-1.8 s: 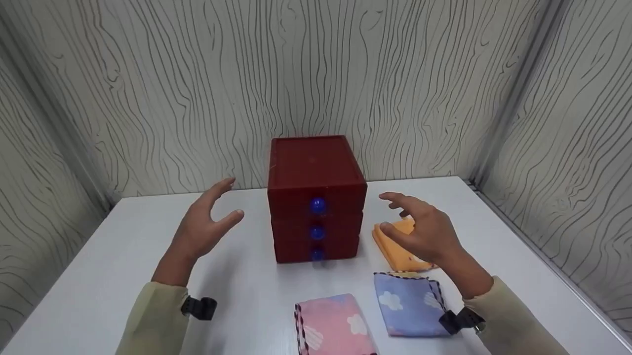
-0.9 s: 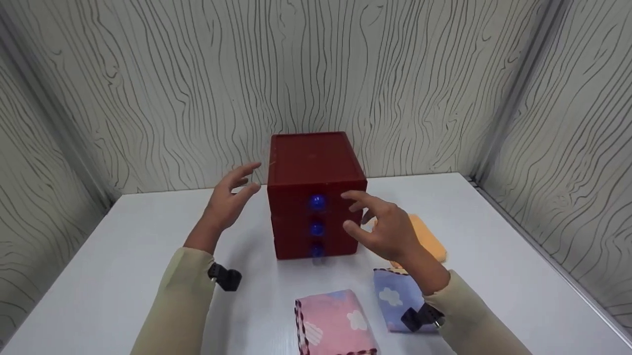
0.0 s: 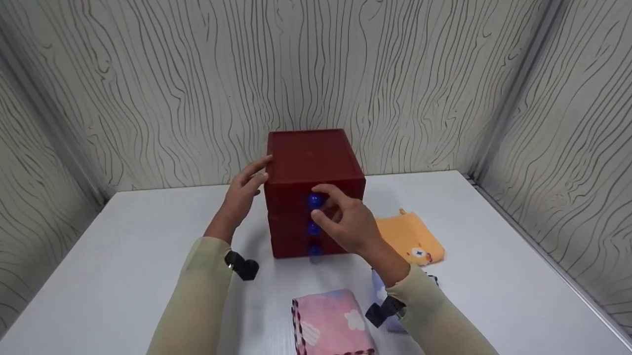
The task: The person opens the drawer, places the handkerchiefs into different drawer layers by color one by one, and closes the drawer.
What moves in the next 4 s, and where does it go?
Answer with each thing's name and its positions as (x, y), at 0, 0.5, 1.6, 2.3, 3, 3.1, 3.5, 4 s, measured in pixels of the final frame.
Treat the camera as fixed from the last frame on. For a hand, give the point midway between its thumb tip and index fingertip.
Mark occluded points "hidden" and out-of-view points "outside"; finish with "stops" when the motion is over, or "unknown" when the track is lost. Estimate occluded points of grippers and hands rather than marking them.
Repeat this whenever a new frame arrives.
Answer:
red drawer with blue knob: (315, 195) (315, 196) (315, 206) (316, 213) (317, 218) (317, 219) (319, 222) (320, 227)
right hand: (320, 211) (318, 208) (320, 218) (321, 229) (323, 240) (323, 242) (324, 249) (328, 258)

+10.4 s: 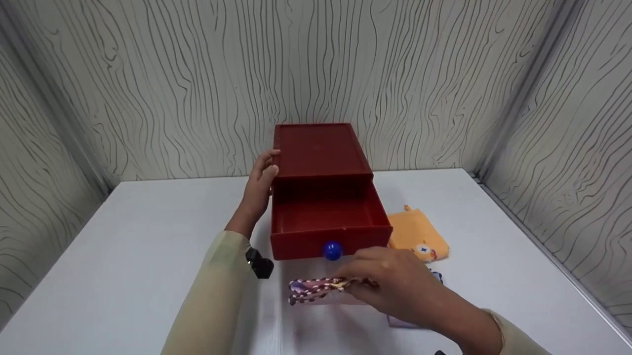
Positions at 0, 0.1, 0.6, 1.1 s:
pink handkerchief: (329, 291) (331, 289) (334, 273) (341, 256)
right hand: (345, 291) (347, 287) (358, 271) (372, 246)

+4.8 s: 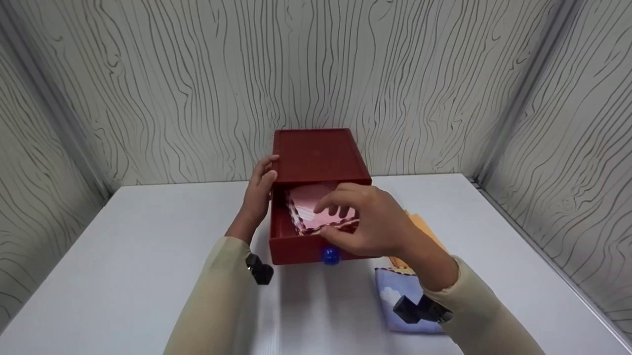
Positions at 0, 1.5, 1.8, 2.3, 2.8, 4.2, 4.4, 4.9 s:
red drawer with blue knob: (313, 241) (321, 239) (325, 230) (324, 216) (321, 201) (322, 196) stops
right hand: (327, 230) (333, 267) (333, 256) (331, 235) (326, 217) (329, 210) (332, 214) (331, 231)

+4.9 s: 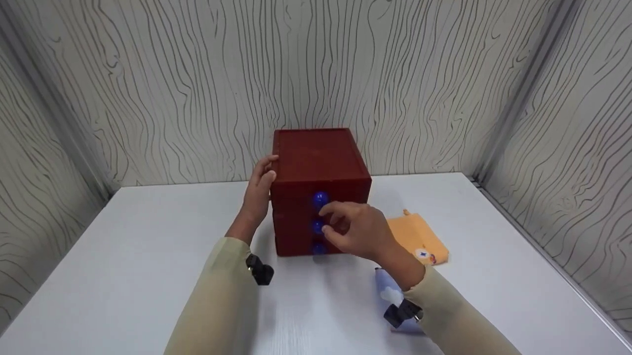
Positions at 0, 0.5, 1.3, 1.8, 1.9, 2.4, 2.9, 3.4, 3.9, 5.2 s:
red drawer with blue knob: (318, 223) (318, 223) (320, 223) (320, 226) (320, 228) (321, 235) (322, 240) (323, 247) (325, 253) (325, 262)
right hand: (331, 231) (329, 235) (323, 236) (324, 240) (324, 242) (325, 252) (328, 265) (329, 276) (330, 287) (329, 310)

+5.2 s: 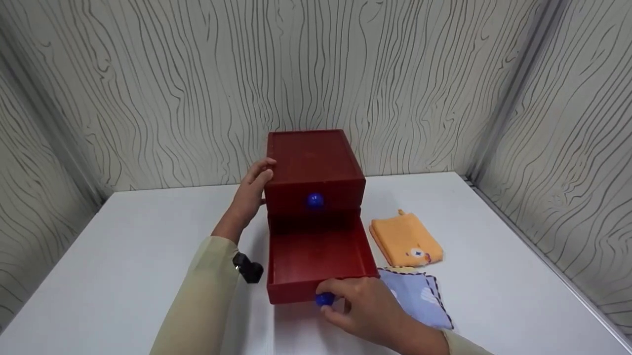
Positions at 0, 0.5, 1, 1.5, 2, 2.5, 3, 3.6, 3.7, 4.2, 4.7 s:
blue cloud handkerchief: (415, 298) (415, 298) (415, 298) (415, 298) (415, 298) (415, 298) (400, 280) (399, 280) (398, 280) (393, 279) (402, 282)
right hand: (325, 311) (328, 325) outside (375, 339) (382, 327) (385, 328) (384, 328) (395, 324) (396, 324) (399, 322) (415, 293)

